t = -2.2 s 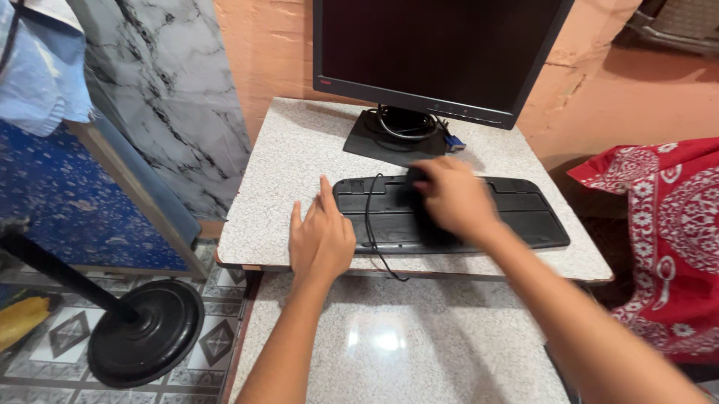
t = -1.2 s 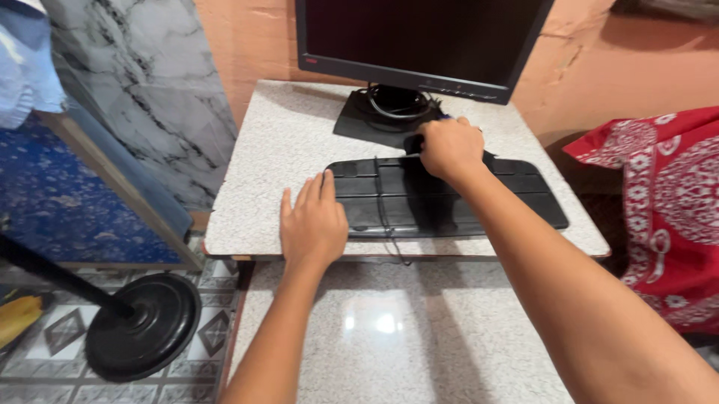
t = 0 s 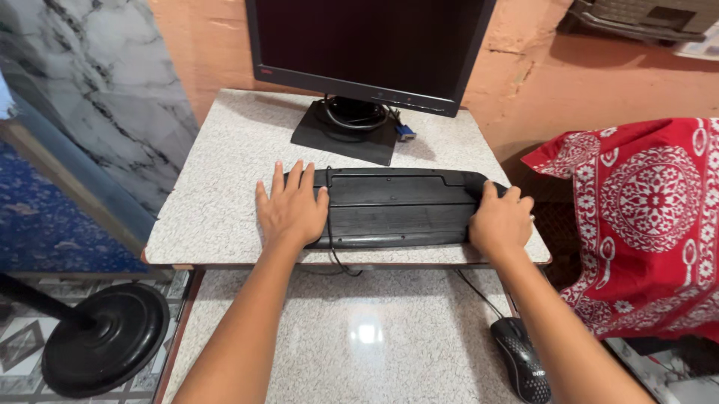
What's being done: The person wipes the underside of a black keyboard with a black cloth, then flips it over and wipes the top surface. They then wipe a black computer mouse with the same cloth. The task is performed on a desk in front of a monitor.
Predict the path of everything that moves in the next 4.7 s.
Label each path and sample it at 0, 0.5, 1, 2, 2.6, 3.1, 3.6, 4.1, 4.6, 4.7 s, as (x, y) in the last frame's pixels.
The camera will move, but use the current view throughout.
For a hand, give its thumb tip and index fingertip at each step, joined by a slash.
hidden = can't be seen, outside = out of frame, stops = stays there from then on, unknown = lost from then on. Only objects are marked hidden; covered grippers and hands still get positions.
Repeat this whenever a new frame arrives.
black cloth: (490, 200) (383, 220) (454, 220) (445, 209) (379, 212) (388, 208) (461, 189) (350, 181) (496, 200) (495, 202)
left hand: (323, 189)/(307, 164) (320, 190)/(306, 163) (319, 188)/(307, 165) (318, 191)/(307, 166) (318, 194)/(306, 166) (316, 211)/(310, 177) (315, 213)/(308, 179) (312, 214)/(307, 182) stops
right hand: (486, 209)/(488, 183) (392, 245)/(377, 216) (457, 234)/(459, 206) (453, 210)/(460, 210) (388, 226)/(387, 204) (393, 222)/(391, 199) (471, 188)/(466, 171) (364, 192)/(346, 168) (509, 201)/(492, 181) (511, 204)/(506, 196)

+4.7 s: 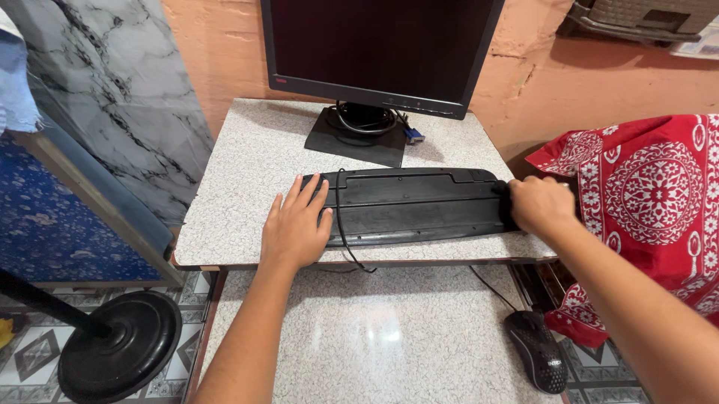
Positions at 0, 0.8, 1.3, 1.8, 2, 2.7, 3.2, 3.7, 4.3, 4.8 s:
black cloth: (506, 200) (452, 190) (325, 206) (369, 208) (322, 207) (361, 196) (492, 198) (362, 216) (477, 204) (346, 216)
left hand: (328, 212)/(324, 183) (328, 211)/(322, 182) (307, 211)/(304, 183) (307, 214)/(306, 184) (307, 213)/(309, 195) (316, 203)/(312, 182) (306, 208)/(313, 182) (303, 208)/(307, 174) (313, 208)/(312, 185) (324, 209)/(310, 179)
right hand: (522, 201)/(516, 194) (454, 191)/(449, 176) (342, 198)/(326, 187) (379, 193)/(361, 185) (336, 202)/(321, 189) (366, 186)/(357, 177) (491, 191)/(502, 190) (358, 225)/(365, 214) (485, 205)/(486, 193) (347, 223)/(356, 213)

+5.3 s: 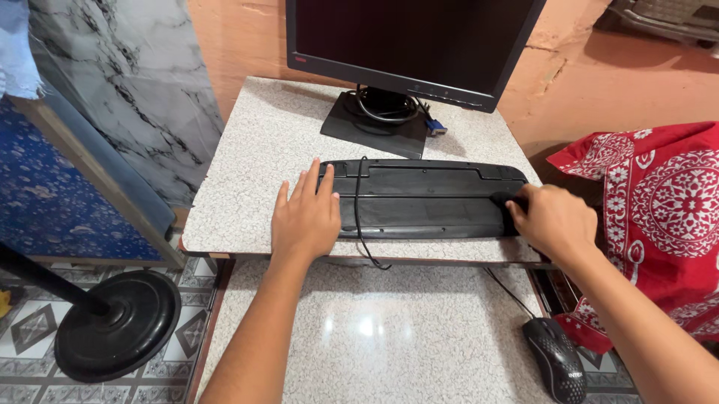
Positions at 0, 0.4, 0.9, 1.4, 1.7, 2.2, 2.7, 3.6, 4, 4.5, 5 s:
black cloth: (506, 205) (378, 179) (474, 184) (441, 186) (525, 193) (436, 198) (421, 195) (481, 197) (426, 219) (426, 219) (444, 229)
left hand: (333, 196)/(328, 167) (337, 194)/(330, 165) (335, 195)/(330, 166) (331, 196)/(327, 166) (331, 195)/(328, 166) (333, 196)/(331, 167) (331, 195)/(330, 166) (329, 194)/(328, 166) (327, 194)/(328, 167) (348, 187)/(328, 163) (435, 243)/(440, 209)
right hand: (506, 202)/(522, 196) (370, 181)/(386, 170) (478, 174)/(479, 167) (433, 167)/(434, 155) (525, 180)/(531, 177) (442, 203)/(438, 186) (426, 208)/(430, 194) (482, 194)/(489, 176) (481, 207)/(481, 186) stops

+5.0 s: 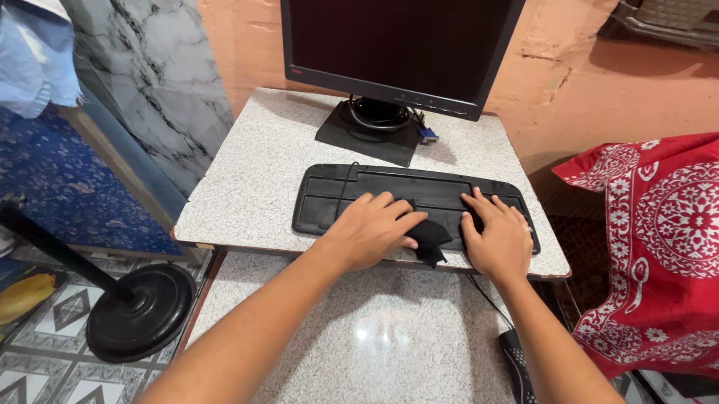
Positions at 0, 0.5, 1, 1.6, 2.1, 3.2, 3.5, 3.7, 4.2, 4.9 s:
black cloth: (425, 236) (328, 173) (318, 219) (352, 229) (361, 230) (397, 210) (397, 210) (397, 210) (362, 218) (356, 228)
left hand: (412, 248)/(419, 215) (335, 188)/(336, 165) (315, 237)/(320, 222) (379, 255)/(366, 211) (357, 252)/(377, 217) (317, 201)/(328, 173) (316, 204)/(324, 184) (316, 200)/(315, 173) (308, 197)/(309, 170) (308, 197)/(311, 171)
right hand: (467, 215)/(466, 196) (467, 215)/(466, 196) (471, 218)/(466, 198) (471, 218)/(465, 198) (468, 217)/(463, 198) (470, 219)/(465, 199) (469, 217)/(465, 198) (466, 212)/(457, 194) (353, 227)/(358, 200) (351, 236)/(353, 213)

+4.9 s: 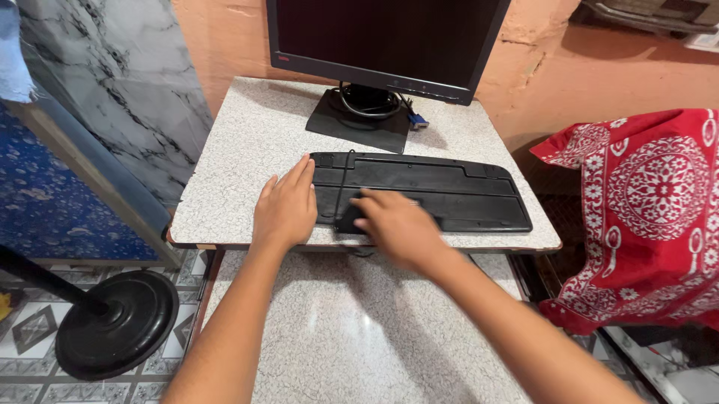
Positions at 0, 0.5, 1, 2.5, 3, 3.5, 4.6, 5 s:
black cloth: (359, 215) (497, 215) (382, 215) (422, 207) (512, 215) (440, 215) (474, 165) (511, 187)
left hand: (310, 187)/(310, 161) (308, 186)/(309, 159) (307, 187)/(309, 161) (411, 212)/(413, 171) (414, 198)/(410, 171) stops
right hand: (359, 223)/(358, 200) (509, 220)/(506, 198) (332, 234)/(344, 198) (434, 208)/(435, 189) (525, 223)/(525, 202) (455, 226)/(451, 196) (476, 171)/(470, 145) (518, 196)/(522, 176)

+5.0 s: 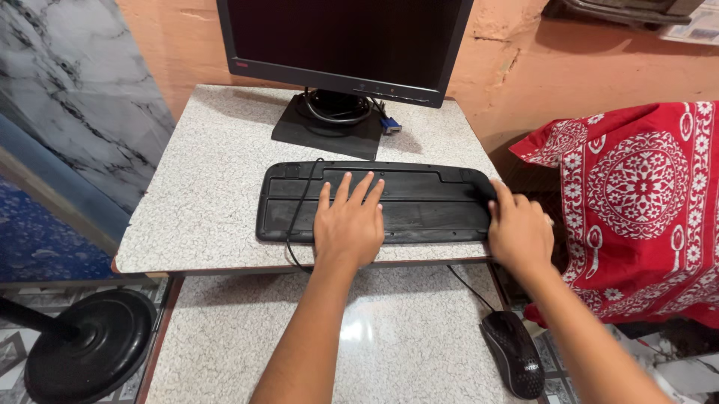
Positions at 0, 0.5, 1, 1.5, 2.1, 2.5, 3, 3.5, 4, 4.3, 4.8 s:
black cloth: (486, 194) (394, 224) (469, 230) (404, 188) (408, 207) (408, 209) (424, 199) (369, 196) (420, 207) (343, 211) (349, 122)
left hand: (378, 208)/(379, 181) (380, 209)/(380, 181) (378, 207)/(377, 182) (375, 208)/(376, 184) (369, 208)/(365, 206) (398, 209)/(397, 185) (422, 214)/(434, 191) (363, 215)/(369, 192) (404, 225)/(431, 210) (326, 230)/(352, 213) (369, 147)/(341, 146)
right hand: (492, 205)/(496, 183) (394, 247)/(402, 219) (475, 240)/(486, 236) (402, 175)/(410, 158) (470, 217)/(468, 187) stops

